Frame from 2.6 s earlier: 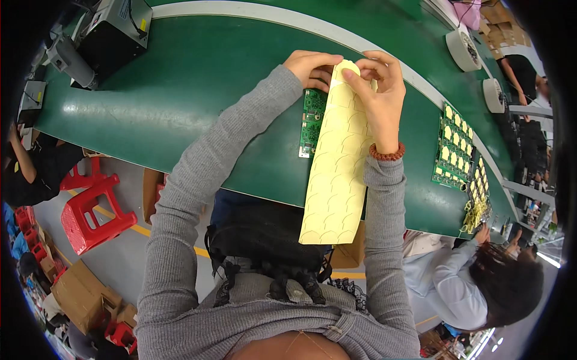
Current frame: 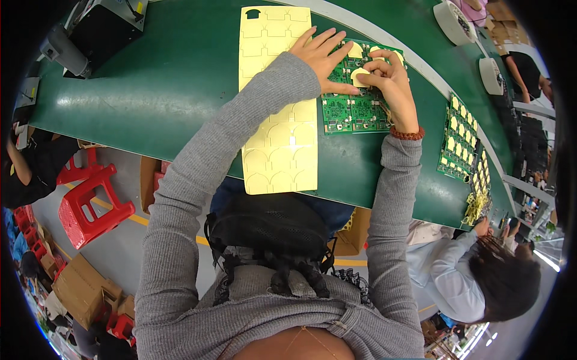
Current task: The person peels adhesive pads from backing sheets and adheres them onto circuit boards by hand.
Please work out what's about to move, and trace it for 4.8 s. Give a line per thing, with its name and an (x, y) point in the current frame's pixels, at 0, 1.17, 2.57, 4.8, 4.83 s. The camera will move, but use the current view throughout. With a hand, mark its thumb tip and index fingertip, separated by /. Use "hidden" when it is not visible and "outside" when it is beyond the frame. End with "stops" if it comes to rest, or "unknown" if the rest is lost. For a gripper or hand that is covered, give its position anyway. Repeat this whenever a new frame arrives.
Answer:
right hand: (361, 75)/(370, 55) (360, 73)/(366, 55) (359, 70)/(360, 59) (320, 23)/(318, 20) (323, 25)/(319, 22)

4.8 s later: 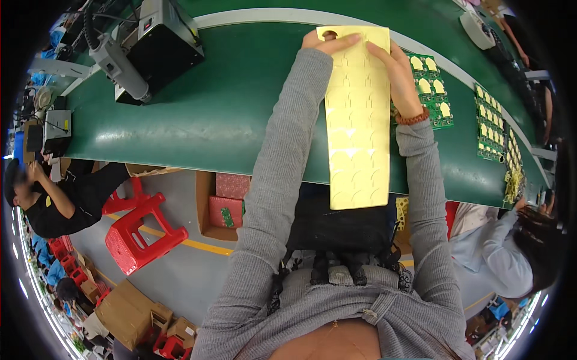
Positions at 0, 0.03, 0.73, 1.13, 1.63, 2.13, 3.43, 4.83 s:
yellow adhesive pad backing sheet: (358, 119) (359, 122) (372, 129) (366, 132) (356, 123) (357, 103) stops
yellow adhesive pad: (352, 38) (352, 38) (352, 38) (384, 59) (423, 61) (434, 104) (432, 109) (430, 109)
left hand: (357, 35)/(346, 26) (363, 38)/(352, 29) (382, 44)/(379, 43) (378, 43)/(378, 44) (333, 32)/(324, 21) (418, 133)/(419, 119) (411, 106)/(419, 97) (413, 121)/(425, 113)
right hand: (374, 44)/(369, 39) (377, 45)/(370, 42) (394, 56)/(397, 57) (386, 65)/(400, 53) (426, 65)/(448, 57) (436, 102)/(445, 88) (432, 108)/(437, 91) (431, 109)/(434, 95)

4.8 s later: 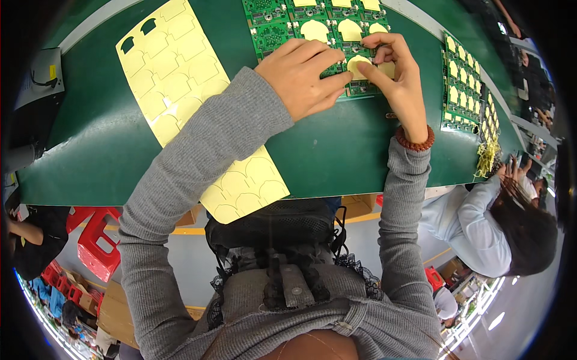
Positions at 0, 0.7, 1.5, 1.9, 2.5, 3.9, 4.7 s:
yellow adhesive pad backing sheet: (188, 101) (188, 101) (200, 105) (253, 151) (302, 119) (301, 130) (165, 100)
green circuit board panel: (328, 41) (328, 41) (328, 41) (328, 41) (328, 41) (328, 41) (272, 44)
yellow adhesive pad: (359, 67) (359, 67) (340, 70) hidden hidden hidden (304, 65)
yellow adhesive pad: hidden hidden hidden hidden (334, 39) (339, 51) (327, 54)
left hand: (330, 87)/(350, 75) (342, 105)/(356, 76) (163, 30)/(148, 25) outside (310, 55)/(303, 33) (313, 32)/(316, 32) (248, 57)/(249, 6)
right hand: (362, 67)/(367, 45) (366, 62)/(365, 41) (346, 70)/(351, 52) (317, 66)/(320, 48) (367, 27)/(352, 34) (338, 54)/(371, 30) (325, 55)/(346, 31)

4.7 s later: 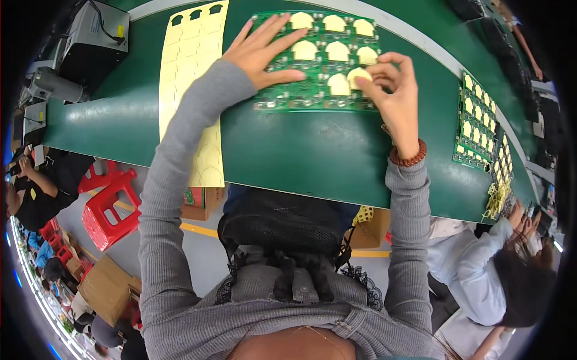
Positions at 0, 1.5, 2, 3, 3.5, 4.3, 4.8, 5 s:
yellow adhesive pad backing sheet: (188, 85) (188, 85) (188, 85) (188, 85) (188, 85) (207, 106) (329, 112) (323, 105)
green circuit board panel: (316, 62) (359, 55) stops
left hand: (295, 69)/(303, 27) (348, 57)/(344, 21) (348, 57)/(344, 23) (348, 58)/(352, 26) (357, 87)/(363, 77) (234, 41)/(223, 50) (352, 40)/(344, 6) (335, 38)/(334, 31)
right hand: (357, 78)/(376, 61) (361, 73)/(382, 57) (360, 74)/(380, 59) (366, 75)/(375, 59) (374, 74)/(373, 58) (357, 69)/(365, 64) (411, 47)/(393, 40) (392, 41)/(378, 41)

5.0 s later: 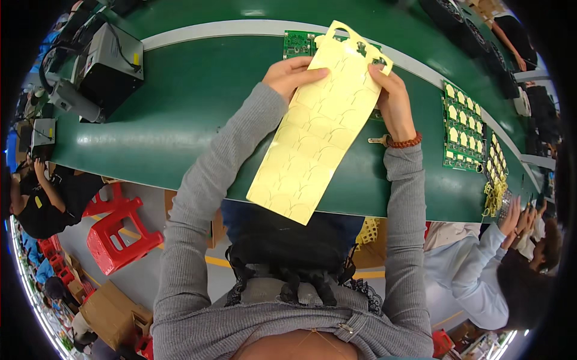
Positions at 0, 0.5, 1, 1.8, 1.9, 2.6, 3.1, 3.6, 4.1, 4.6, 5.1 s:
yellow adhesive pad backing sheet: (319, 126) (322, 133) (323, 142) (230, 114) stops
green circuit board panel: (305, 47) (305, 47) (305, 47) (305, 47) (305, 47) (357, 93) (367, 97) stops
yellow adhesive pad: hidden (331, 71) (330, 68) (350, 79) (356, 80) (342, 62) (341, 66) (340, 66) stops
left hand: (326, 67)/(325, 60) (322, 75)/(331, 68) (317, 57)/(326, 64) (255, 48)/(240, 17) (288, 66)/(280, 29) (342, 103)/(329, 52) unknown
right hand: (375, 64)/(363, 65) (362, 68)/(355, 76) (333, 77)/(355, 63) (353, 81)/(372, 65) (356, 81)/(374, 63) (348, 64)/(359, 44) (345, 67)/(355, 45) (344, 68)/(353, 46) (343, 69)/(350, 48) (344, 65)/(349, 50) (341, 63)/(344, 54)

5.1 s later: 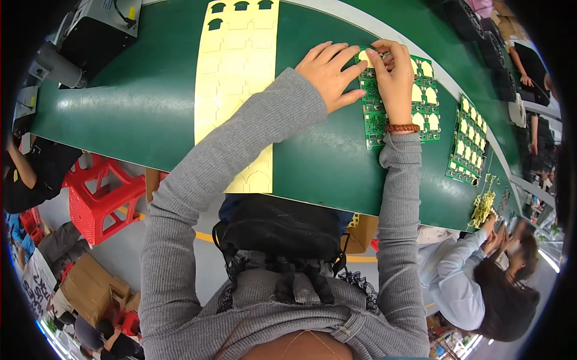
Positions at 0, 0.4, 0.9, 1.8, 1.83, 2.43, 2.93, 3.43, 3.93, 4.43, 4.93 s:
yellow adhesive pad backing sheet: (234, 90) (234, 90) (228, 106) (328, 116) (329, 120) (340, 121) (333, 127) (271, 103) (272, 112) stops
yellow adhesive pad: hidden hidden hidden (362, 55) (362, 55) (362, 55) (356, 61) (392, 68) (368, 89) stops
left hand: (360, 91)/(365, 62) (360, 91)/(362, 64) (227, 37)/(191, 36) (351, 56)/(333, 30) (352, 58)/(335, 32) (354, 43)/(350, 35) (346, 43)/(343, 43) (271, 6)/outside (348, 82)/(362, 67) unknown
right hand: (369, 53)/(374, 46) (372, 52)/(372, 46) (369, 56)/(368, 47) (386, 55)/(371, 57) (385, 56)/(369, 60) (380, 63)/(406, 53) (359, 68)/(389, 55) (404, 69)/(425, 60) (373, 90)/(383, 72) stops

